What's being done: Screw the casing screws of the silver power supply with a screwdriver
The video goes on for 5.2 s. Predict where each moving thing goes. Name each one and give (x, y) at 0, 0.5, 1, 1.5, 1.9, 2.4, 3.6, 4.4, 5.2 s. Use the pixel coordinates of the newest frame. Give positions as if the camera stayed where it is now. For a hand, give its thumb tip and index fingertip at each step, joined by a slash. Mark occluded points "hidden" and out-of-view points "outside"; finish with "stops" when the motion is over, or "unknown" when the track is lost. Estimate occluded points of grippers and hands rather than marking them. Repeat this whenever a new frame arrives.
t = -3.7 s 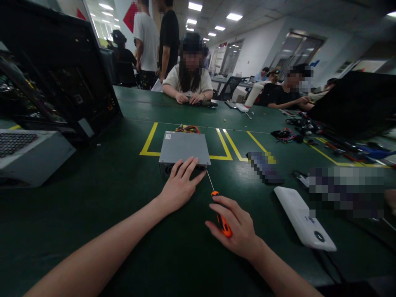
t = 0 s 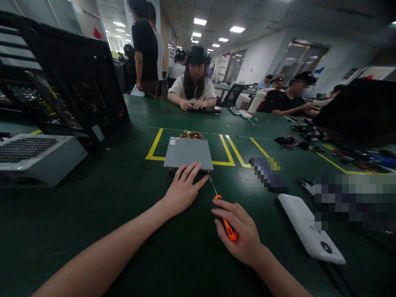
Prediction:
orange and black screwdriver: (222, 208) (223, 208) (223, 207) (229, 214) (233, 212) (232, 207) (229, 204) stops
right hand: (221, 222)/(214, 212) (224, 222)/(216, 210) (224, 220)/(219, 216) (232, 223)/(228, 221) (236, 220)/(232, 218) (234, 217)/(231, 212) (229, 217)/(225, 210) stops

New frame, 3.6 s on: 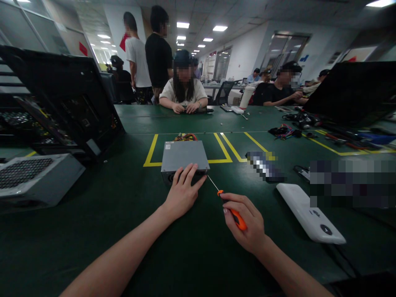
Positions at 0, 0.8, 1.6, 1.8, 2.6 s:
orange and black screwdriver: (226, 200) (227, 201) (227, 201) (226, 200) (232, 184)
right hand: (228, 213)/(222, 207) (229, 213)/(224, 208) (228, 212)/(222, 207) (227, 212)/(223, 208) (239, 196)/(235, 184)

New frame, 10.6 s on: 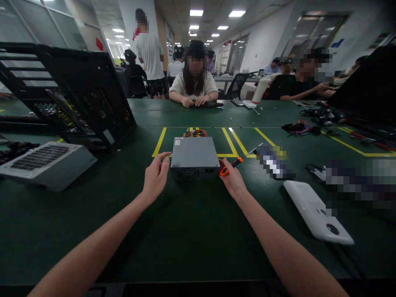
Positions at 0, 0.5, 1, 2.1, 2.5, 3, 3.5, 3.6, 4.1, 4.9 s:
orange and black screwdriver: (236, 163) (239, 165) (238, 165) (239, 171) (215, 191) (206, 199) (204, 199) (206, 199) (211, 201) (212, 203)
left hand: (171, 160)/(174, 156) (199, 185)/(209, 182) (183, 187)/(193, 184) (185, 195)/(191, 192) (183, 192)/(190, 185) (183, 193)/(191, 184) (183, 192)/(191, 183) (182, 191)/(190, 183) (189, 196)/(195, 193) (189, 195)/(191, 196)
right hand: (224, 159)/(218, 159) (226, 162)/(219, 163) (225, 164)/(223, 166) (250, 167)/(247, 165) (211, 190)/(213, 188) (208, 202)/(207, 196) (206, 202)/(205, 197) (207, 201)/(205, 197) (211, 199)/(210, 199) (211, 202)/(210, 201)

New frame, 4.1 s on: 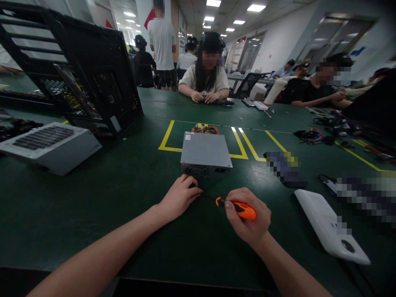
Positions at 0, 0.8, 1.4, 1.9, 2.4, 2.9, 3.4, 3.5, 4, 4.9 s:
orange and black screwdriver: (228, 205) (229, 207) (238, 213) (236, 213) (219, 213) (205, 215) (199, 237) (204, 233) (216, 213) (219, 207)
small metal screw: hidden hidden (202, 194) (201, 194) (193, 181) (184, 175) (192, 191) (198, 187) (213, 173) (213, 169)
left hand: (198, 195)/(204, 192) (198, 194)/(199, 195) (198, 190)/(199, 192) (198, 191)/(199, 193) (192, 178)/(193, 178) (185, 172)/(185, 173) (194, 188)/(196, 187) (195, 189)/(201, 183) (197, 190)/(201, 184) (191, 186)/(201, 175)
right hand: (227, 203)/(228, 203) (228, 206)/(228, 205) (241, 216)/(241, 209) (237, 217)/(238, 208) (216, 223)/(215, 216) (209, 229)/(205, 213) (197, 237)/(192, 236) (203, 233)/(198, 231) (216, 213)/(212, 211) (220, 207)/(217, 206)

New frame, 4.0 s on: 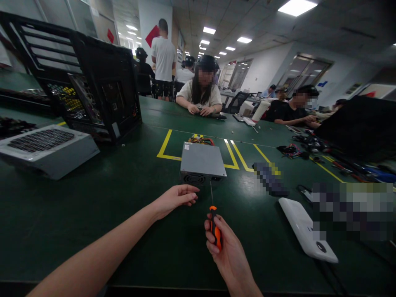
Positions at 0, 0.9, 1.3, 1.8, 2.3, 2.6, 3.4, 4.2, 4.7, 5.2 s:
silver power supply with coloured cables: (203, 163) (203, 163) (203, 162) (203, 163) (197, 162) stops
orange and black screwdriver: (214, 218) (216, 212) (213, 213) (218, 213) (209, 214) (212, 212) (209, 210) (206, 212) stops
left hand: (196, 196)/(200, 191) (191, 193)/(201, 182) (190, 191)/(200, 178) (191, 191)/(197, 179) (184, 187)/(187, 178) (186, 187)/(189, 179) (186, 185)/(194, 170) (190, 188)/(199, 173) (192, 192)/(201, 181) (191, 192)/(202, 180)
right hand: (214, 217)/(210, 216) (217, 212)/(214, 211) (214, 212)/(208, 210) (219, 210)/(215, 209) (211, 208)/(203, 206) (213, 208)/(210, 208) (208, 206)/(208, 204) (209, 207)/(202, 205) (208, 208)/(203, 206) (208, 208)/(203, 209)

